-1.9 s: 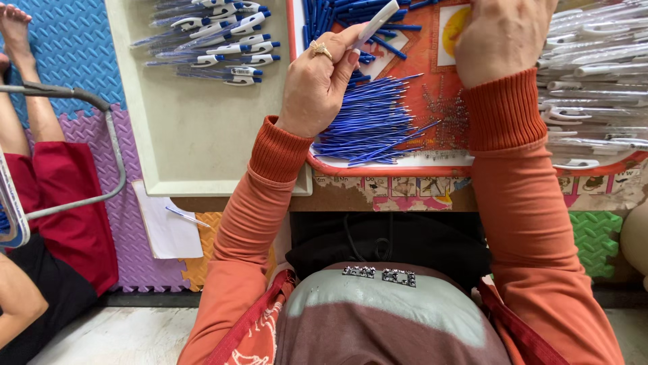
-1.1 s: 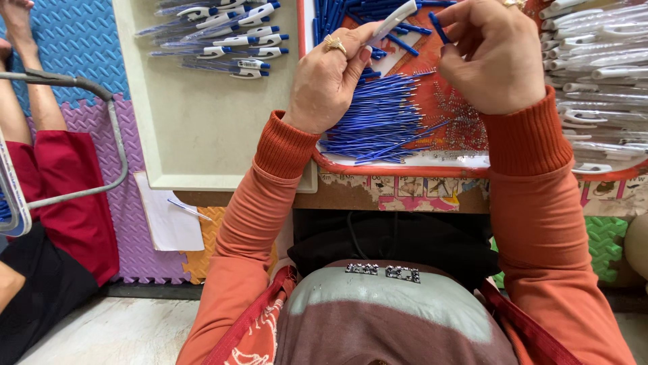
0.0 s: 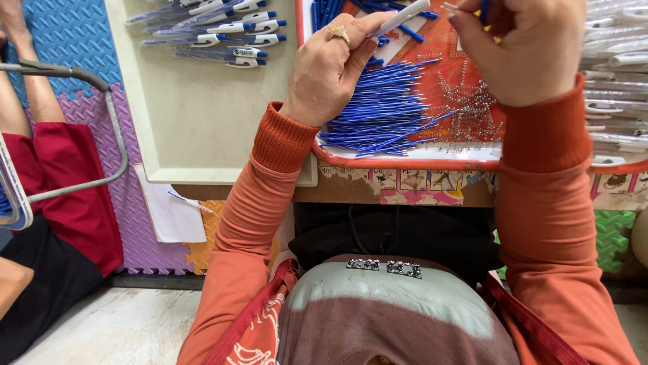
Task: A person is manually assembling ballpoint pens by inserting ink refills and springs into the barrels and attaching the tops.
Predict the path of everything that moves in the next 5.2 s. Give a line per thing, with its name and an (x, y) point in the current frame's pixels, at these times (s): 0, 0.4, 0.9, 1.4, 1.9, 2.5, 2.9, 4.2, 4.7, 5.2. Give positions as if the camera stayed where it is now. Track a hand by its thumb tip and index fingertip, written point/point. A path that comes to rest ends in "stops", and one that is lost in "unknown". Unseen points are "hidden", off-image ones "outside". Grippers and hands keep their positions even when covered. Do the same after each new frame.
clear pen barrel with white clip: (390, 24) (395, 28) (396, 36) (362, 15) (362, 13) (398, 35) (399, 36) (393, 26) stops
blue pen plunger top: (485, 10) (471, 17) (447, 27) hidden hidden hidden hidden (460, 35) (480, 9) (441, 8)
thin blue ink refill: hidden hidden hidden hidden hidden (467, 15) (452, 12) hidden hidden hidden
left hand: (370, 40)/(385, 11) (373, 41)/(388, 11) (373, 43)/(388, 15) (354, 33)/(366, 6) (351, 30)/(364, 3) (379, 47)/(397, 25) (379, 51)/(397, 29) (375, 43)/(393, 18) stops
right hand: (454, 14)/(474, 16) (453, 6)/(475, 17) (441, 10)/(459, 27) outside/(451, 18) (388, 81)/(394, 85) outside outside outside/(476, 3) (439, 14)/(460, 4) outside/(450, 17)

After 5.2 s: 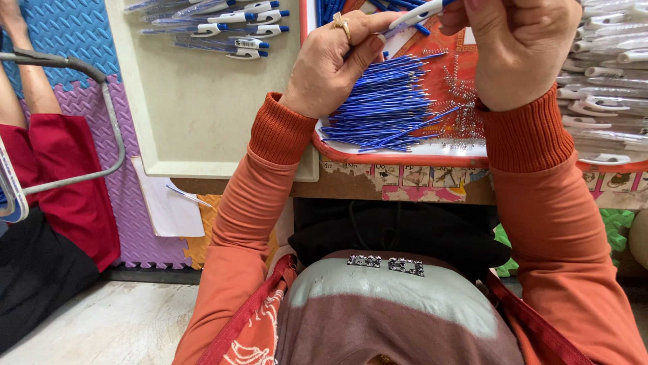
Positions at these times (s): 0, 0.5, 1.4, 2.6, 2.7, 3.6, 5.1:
clear pen barrel with white clip: hidden hidden hidden hidden hidden (541, 2) (391, 28)
left hand: (380, 39)/(399, 14) (384, 42)/(401, 15) (384, 44)/(399, 17) outside outside (304, 5)/outside (380, 42)/(392, 9)
right hand: outside/(457, 11) outside/(446, 13) outside/(446, 14) outside/(582, 18) unknown

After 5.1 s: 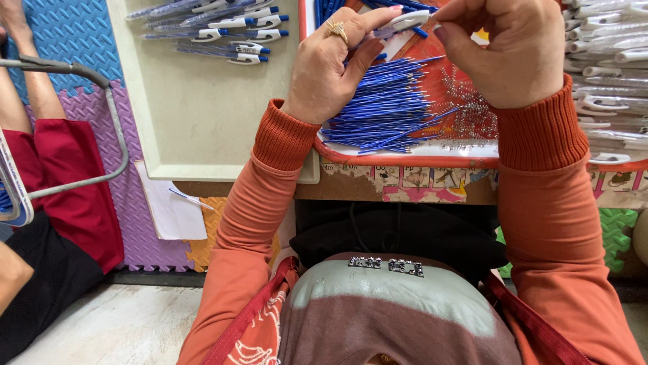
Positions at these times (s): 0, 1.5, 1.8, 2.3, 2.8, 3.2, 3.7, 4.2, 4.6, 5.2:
clear pen barrel with white clip: (390, 28) (344, 19) (348, 21) (389, 33) (395, 35) (370, 15) (364, 14) (369, 12) (381, 24) (385, 21)
blue pen plunger top: hidden hidden hidden hidden hidden hidden (438, 9) (426, 16) (415, 22) (426, 9)
left hand: (378, 42)/(390, 9) (361, 24)/(354, 20) (363, 25)/(357, 24) (383, 50)/(394, 16) (388, 52)/(396, 18) (373, 37)/(376, 19) (367, 29)/(359, 4) (370, 30)/outside (377, 42)/(383, 9) (380, 43)/(381, 12)
right hand: (444, 26)/(438, 25) (409, 84)/(407, 87) (425, 48)/(403, 38) unknown

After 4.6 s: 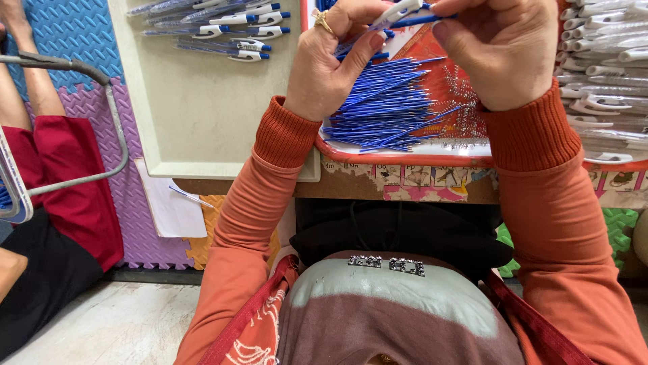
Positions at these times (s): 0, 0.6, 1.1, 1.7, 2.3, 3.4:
clear pen barrel with white clip: (383, 22) (387, 19) (394, 29) (395, 31) (406, 26) (412, 26)
blue pen plunger top: (417, 20) (429, 8) (443, 7) (441, 8) hidden hidden
left hand: (379, 40)/(385, 8) (382, 41)/(383, 10) (389, 49)/(396, 18) (389, 48)/(397, 21) (398, 48)/(404, 20) (390, 51)/(401, 24)
right hand: (432, 23)/(437, 12) (444, 3)/(443, 4) outside/(466, 5) outside/(452, 12) outside/(437, 12) outside/(455, 16)

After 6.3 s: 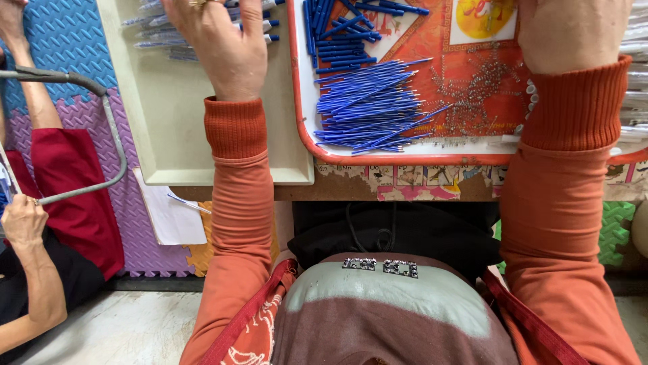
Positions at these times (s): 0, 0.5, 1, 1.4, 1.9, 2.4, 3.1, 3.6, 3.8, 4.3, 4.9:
clear pen barrel with white clip: hidden (422, 27) (343, 10) (354, 12) (374, 23) (372, 25) (378, 30) (374, 29) (329, 25) (315, 26) (323, 24)
left hand: outside (399, 60)/(406, 12) (342, 21)/(348, 10) (351, 25)/(356, 3) (368, 36)/(371, 10) (368, 37)/(372, 14) (373, 40)/(376, 16) (369, 37)/(368, 17) (353, 29)/(337, 6) (344, 19)/(329, 2) (349, 20)/(333, 12)

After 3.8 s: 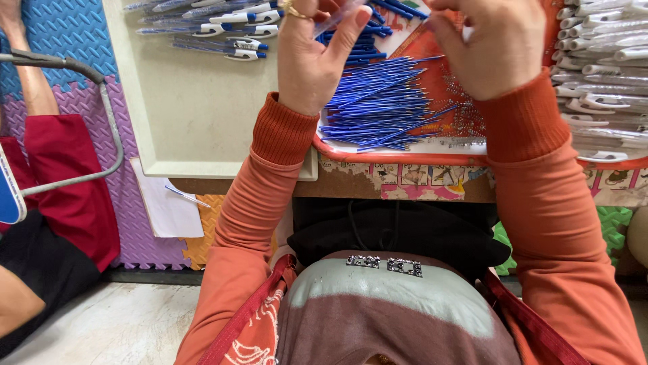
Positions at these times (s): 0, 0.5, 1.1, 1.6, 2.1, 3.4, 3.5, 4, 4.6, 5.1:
clear pen barrel with white clip: (339, 15) (325, 15) (334, 14) (348, 15) (386, 25) (378, 15) (383, 20) (388, 24) (386, 19) (393, 23)
blue pen plunger top: hidden hidden hidden hidden hidden outside (454, 5) (441, 4) outside outside
thin blue ink refill: hidden hidden hidden (433, 26) (449, 7) (362, 24) (365, 29) (367, 34) (366, 31) (372, 35)
left hand: (364, 20)/outside (356, 10)/outside (361, 10)/(344, 2) (370, 20)/(355, 6) (385, 38)/(384, 14) (380, 31)/(371, 3) (384, 35)/(379, 9) (388, 38)/(388, 16) (387, 35)/(386, 10) (389, 38)/(391, 20)
right hand: (430, 16)/(442, 8) (388, 67)/(390, 53) (389, 75)/(400, 86) (439, 28)/(454, 15) outside (458, 0)/(446, 16) (457, 9)/(442, 21) outside/(449, 11) outside outside

